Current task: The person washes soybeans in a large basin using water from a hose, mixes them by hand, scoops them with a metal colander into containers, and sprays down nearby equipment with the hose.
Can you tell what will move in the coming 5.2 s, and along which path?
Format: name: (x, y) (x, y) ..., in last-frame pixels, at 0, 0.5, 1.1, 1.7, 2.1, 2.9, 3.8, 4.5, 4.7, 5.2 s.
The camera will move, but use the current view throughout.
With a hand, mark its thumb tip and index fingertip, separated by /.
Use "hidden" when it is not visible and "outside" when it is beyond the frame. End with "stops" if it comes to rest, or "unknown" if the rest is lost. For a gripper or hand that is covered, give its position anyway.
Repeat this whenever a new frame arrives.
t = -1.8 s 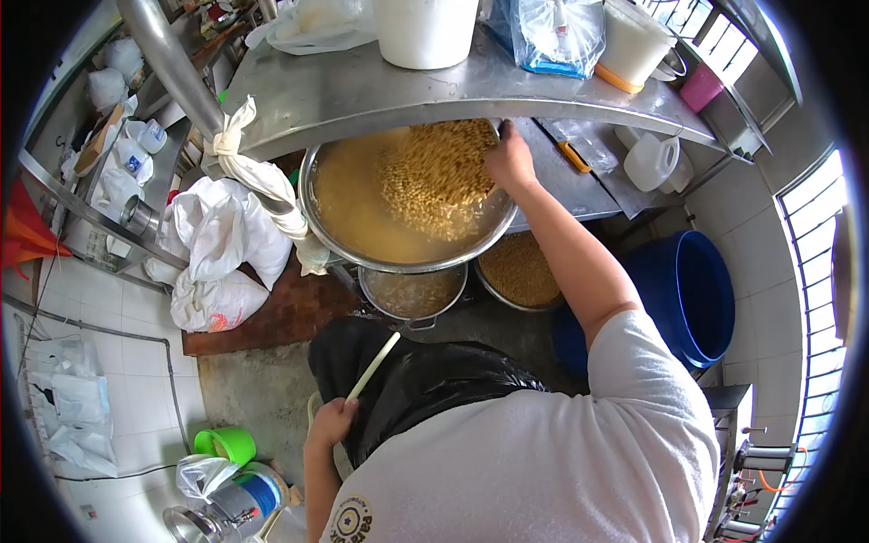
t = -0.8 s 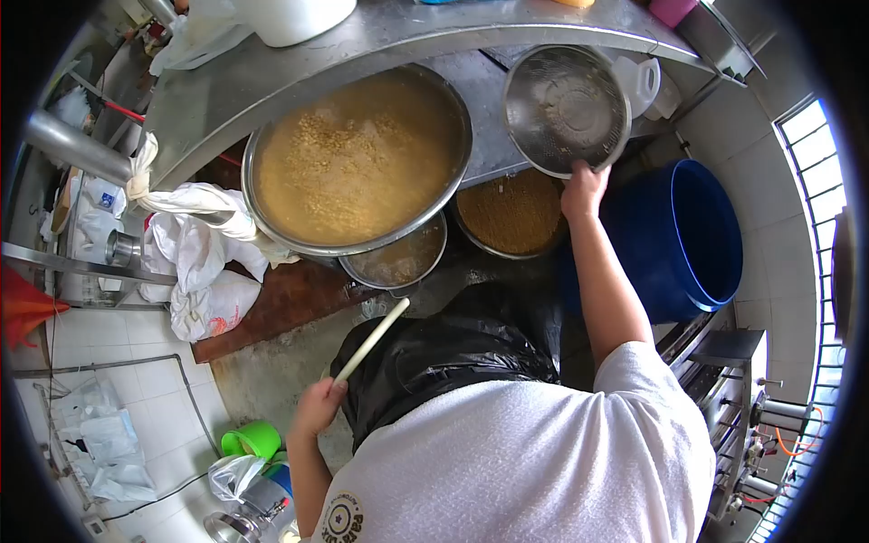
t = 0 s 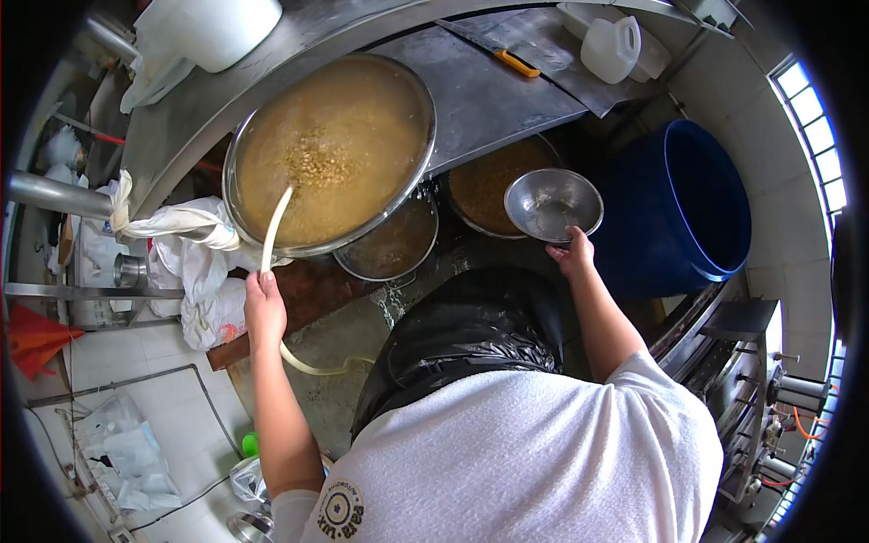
perforated metal colander: (554, 205) (562, 213) (567, 136) (481, 59) stops
cream water hose: (266, 261) (271, 226) (266, 218) (265, 221) (265, 221) (263, 220) (263, 221) (263, 219) (259, 216) (253, 215)
left hand: (267, 275)/(261, 276) (272, 221)/(262, 216) (266, 217)/(263, 225) (271, 223)/(261, 226) (268, 224)/(262, 228) (266, 227)/(262, 234) (267, 223)/(261, 229) (269, 215)/(262, 227) (264, 213)/(257, 225) (260, 213)/(253, 222)
right hand: (568, 227)/(565, 228) (574, 221)/(578, 226) (578, 163)/(579, 160) (388, 68)/(385, 61) (398, 92)/(398, 89) (260, 147)/(254, 151) (327, 258)/(313, 261) (405, 157)/(424, 148) (403, 173)/(422, 160) (397, 192)/(421, 178)

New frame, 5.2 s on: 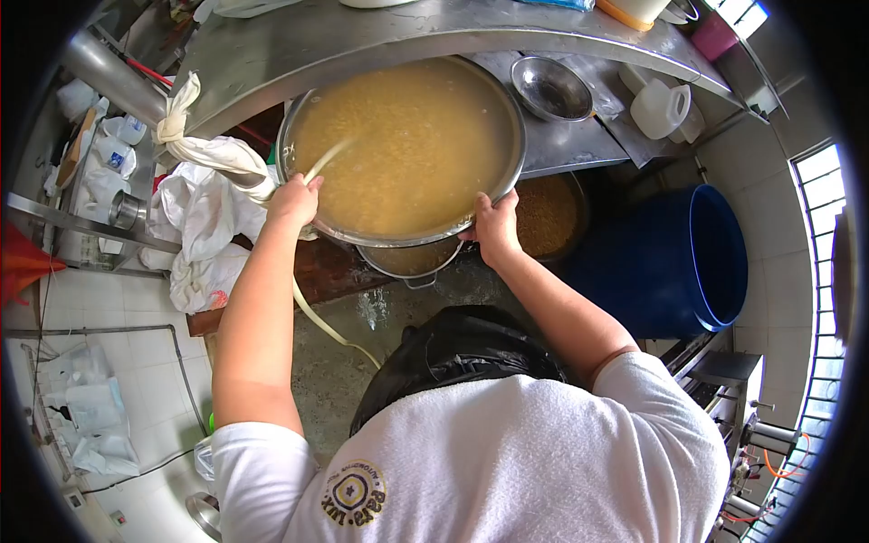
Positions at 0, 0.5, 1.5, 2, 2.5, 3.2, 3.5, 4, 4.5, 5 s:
left hand: (318, 177)/(303, 186) (313, 188)/(304, 187) (306, 192)/(302, 185) stops
right hand: (478, 194)/(499, 186) (471, 165)/(477, 134) (405, 186)/(392, 158) (409, 172)/(409, 162) (412, 158)/(410, 152) (406, 161)/(405, 158) (394, 157)/(396, 155) (403, 127)/(399, 123) (386, 212)/(374, 182) (366, 193)/(359, 181)

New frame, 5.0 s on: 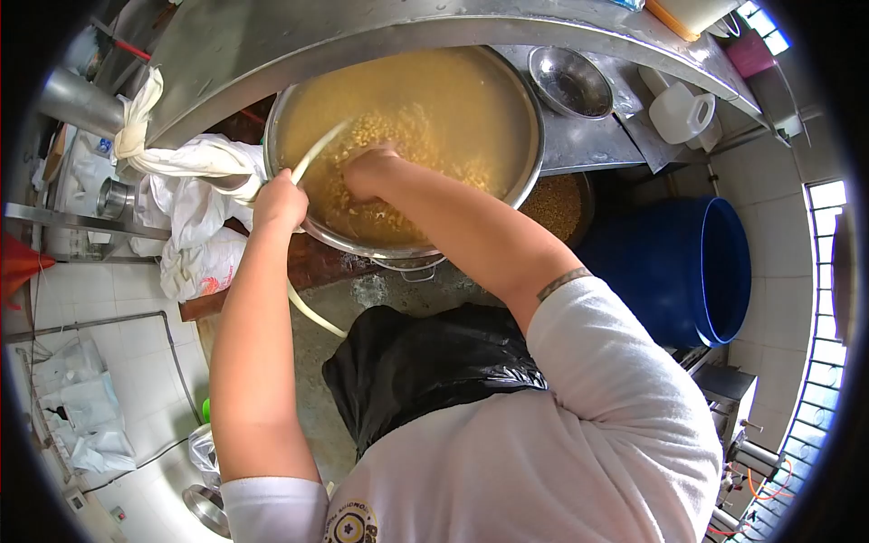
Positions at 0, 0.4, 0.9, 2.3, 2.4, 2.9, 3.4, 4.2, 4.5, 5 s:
right hand: (365, 193)/(356, 177) (358, 172)/(358, 164) (382, 146)/(382, 142) (364, 90)/(366, 63) (366, 90)/(369, 63) (394, 120)/(403, 98) (398, 144)/(411, 123) (409, 158)/(414, 117) (442, 224)/(429, 165) (495, 166)/(510, 138)

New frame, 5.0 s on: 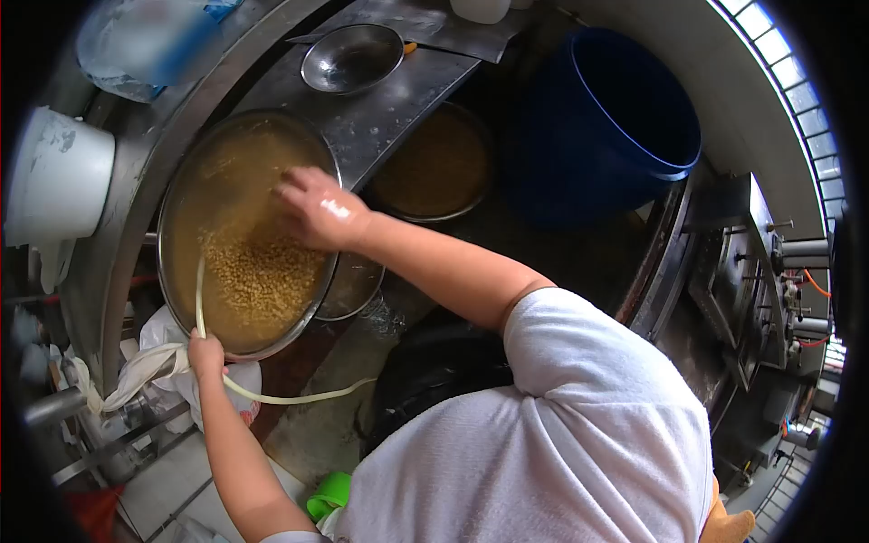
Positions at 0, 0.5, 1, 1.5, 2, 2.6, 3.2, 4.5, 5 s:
perforated metal colander: (352, 58) (347, 60) (354, 46) (244, 153) (235, 218) (254, 248) (231, 259) (228, 222) (426, 89)
left hand: (207, 335)/(208, 330) (207, 336)/(206, 328) (208, 335)/(202, 329) (193, 316)/(206, 331) (197, 317)/(205, 328) (196, 317)/(204, 328) (195, 316)/(204, 329) (193, 324)/(201, 336) (198, 313)/(205, 326)
right hand: (288, 224)/(280, 192) (366, 79)/(380, 78) (369, 65)/(370, 63) (278, 122)/(252, 78) (280, 204)/(240, 169) (282, 232)/(288, 227) (278, 230)/(282, 227) (276, 223)/(273, 220) (478, 120)/(471, 111)

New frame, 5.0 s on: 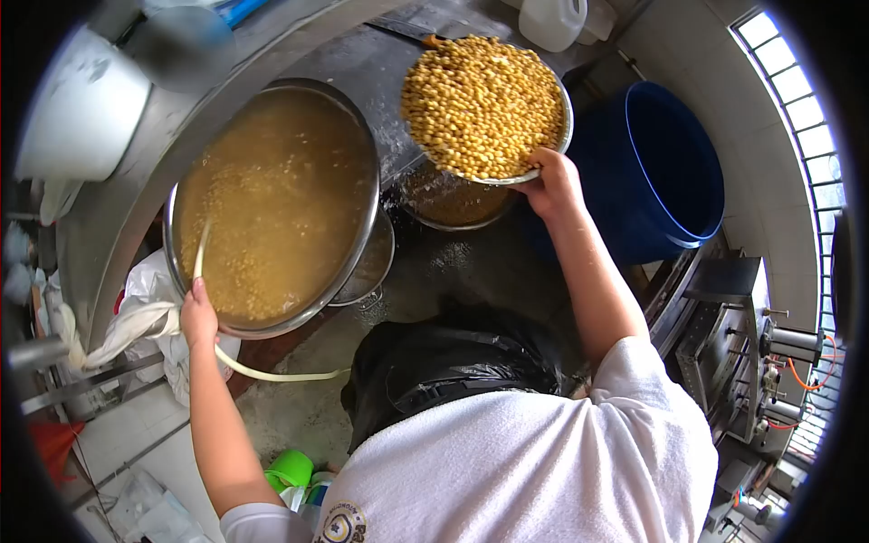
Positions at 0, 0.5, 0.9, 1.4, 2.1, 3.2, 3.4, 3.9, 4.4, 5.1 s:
perforated metal colander: (487, 110) (515, 153) (493, 123) (521, 174) (277, 149) (280, 166) (262, 189) (260, 217) (244, 245) (241, 237)
right hand: (530, 154)/(523, 142) (527, 169)/(530, 166) (502, 141)/(510, 119) (534, 181)/(535, 189) (344, 137)/(333, 73) (326, 169)/(318, 129) (306, 190)/(304, 148) (301, 214)/(297, 186) (290, 234)/(294, 231) (286, 232)/(285, 228)

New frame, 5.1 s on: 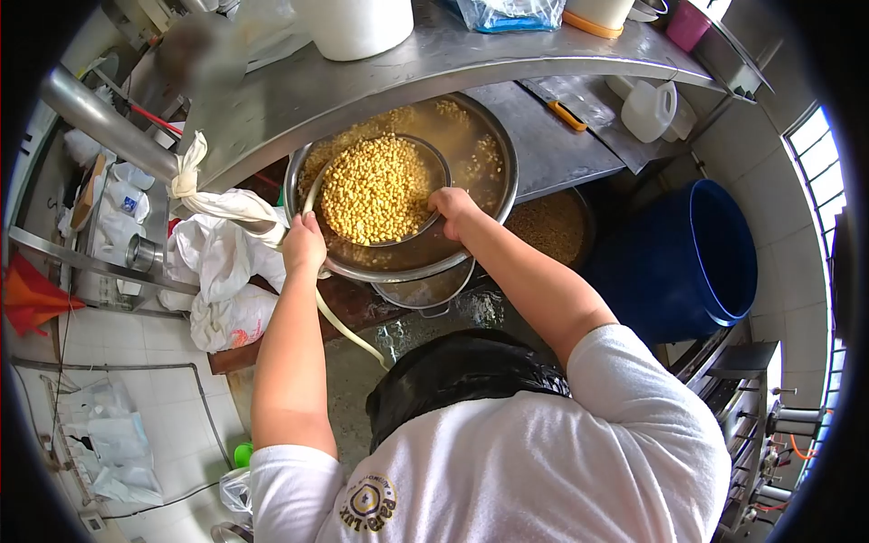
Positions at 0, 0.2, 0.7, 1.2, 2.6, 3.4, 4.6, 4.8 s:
perforated metal colander: (384, 190) (400, 178) (501, 142) (608, 208) (588, 258) (597, 230) (413, 173) (413, 173)
cream water hose: (307, 212) (307, 213) (308, 210) (303, 209) (292, 211) (314, 246) (346, 372) (366, 367)
left hand: (309, 212)/(301, 215) (309, 213)/(301, 216) (312, 213)/(303, 217) (309, 213)/(301, 220) (296, 219)/(290, 219) (321, 254)/(309, 241) (350, 381)/(345, 391) (372, 374)/(364, 384)
right hand: (427, 202)/(425, 199) (443, 197)/(439, 193) (541, 181)/(531, 173) (625, 244)/(620, 238) (592, 273)/(590, 273) (610, 268)/(609, 262) (496, 199)/(518, 175) (506, 262)/(508, 254)

